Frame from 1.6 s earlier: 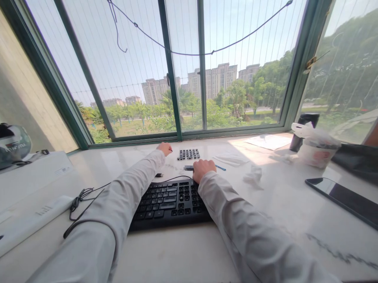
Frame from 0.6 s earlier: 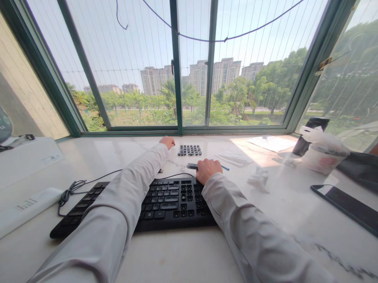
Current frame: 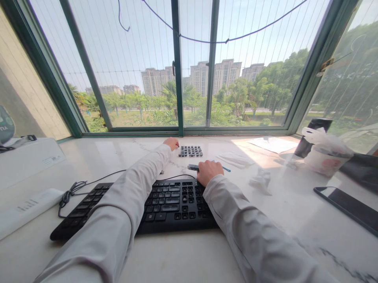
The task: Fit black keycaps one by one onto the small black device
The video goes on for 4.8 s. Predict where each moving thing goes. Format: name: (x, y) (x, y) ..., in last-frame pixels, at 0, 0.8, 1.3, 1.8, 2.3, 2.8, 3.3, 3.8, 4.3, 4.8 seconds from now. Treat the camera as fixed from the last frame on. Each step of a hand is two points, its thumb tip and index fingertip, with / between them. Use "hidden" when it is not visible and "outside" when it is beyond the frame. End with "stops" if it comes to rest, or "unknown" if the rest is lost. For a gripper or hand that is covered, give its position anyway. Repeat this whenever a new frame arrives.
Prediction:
black keycap puller tool: (194, 167) (193, 167) (194, 168) (189, 153) (194, 152) (187, 157) (188, 159) (184, 157) (191, 156) (189, 156)
left hand: (179, 147)/(178, 145) (178, 148)/(177, 146) (179, 147)/(177, 146) (175, 143)/(173, 142) (172, 174)/(174, 176) (170, 176)/(170, 179) (167, 181)/(175, 177) (174, 184)/(173, 183) stops
right hand: (200, 171)/(201, 170) (199, 171)/(200, 171) (199, 171)/(200, 170) (183, 156)/(188, 160) (185, 149)/(189, 152) (179, 153)/(182, 157) (178, 152)/(185, 165) (174, 154)/(181, 164) (181, 155)/(188, 164) (178, 154)/(185, 165)

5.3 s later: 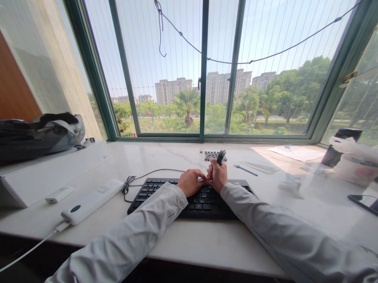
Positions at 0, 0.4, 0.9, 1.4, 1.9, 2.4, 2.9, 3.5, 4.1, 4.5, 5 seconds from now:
black keycap puller tool: (220, 158) (221, 159) (215, 167) (211, 173) stops
left hand: (208, 183)/(208, 182) (208, 182)/(208, 180) (203, 168)/(203, 165) stops
right hand: (210, 158)/(216, 168) (209, 158)/(215, 169) (210, 168)/(212, 169) (207, 170)/(205, 165) stops

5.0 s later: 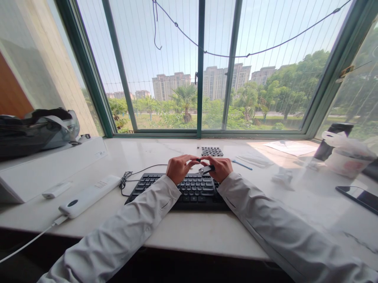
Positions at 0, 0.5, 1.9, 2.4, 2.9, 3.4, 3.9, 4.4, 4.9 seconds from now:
black keycap puller tool: (207, 169) (207, 169) (212, 166) (236, 164) (235, 164) (234, 166) stops
black keycap: (198, 160) (199, 159) (190, 159) (183, 157) (184, 150) (193, 147) stops
left hand: (200, 162)/(200, 160) (200, 161)/(199, 160) (191, 161)/(192, 159) (185, 159)/(184, 157) (185, 151)/(184, 150) (194, 147)/(193, 144) stops
right hand: (203, 164)/(201, 159) (202, 164)/(201, 159) (214, 166)/(210, 162) (239, 166)/(237, 165) (240, 165)/(239, 166) (240, 167)/(238, 168) stops

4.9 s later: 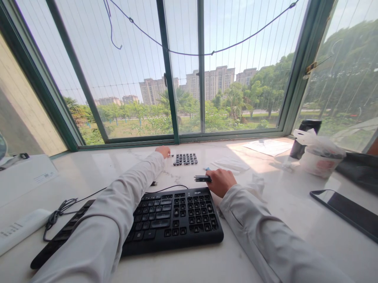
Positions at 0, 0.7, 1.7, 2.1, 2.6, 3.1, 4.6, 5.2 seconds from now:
black keycap puller tool: (204, 178) (204, 178) (213, 168) (202, 169) (184, 171) (190, 171) (175, 171) (174, 173)
left hand: (170, 155)/(169, 153) (170, 154)/(169, 152) (165, 191)/(165, 190) (170, 201)/(169, 199) (172, 204)/(168, 200) (169, 197)/(165, 199) (168, 206)/(170, 199) (168, 205)/(169, 199)
right hand: (210, 180)/(209, 180) (210, 179)/(209, 180) (210, 170)/(211, 170) unknown

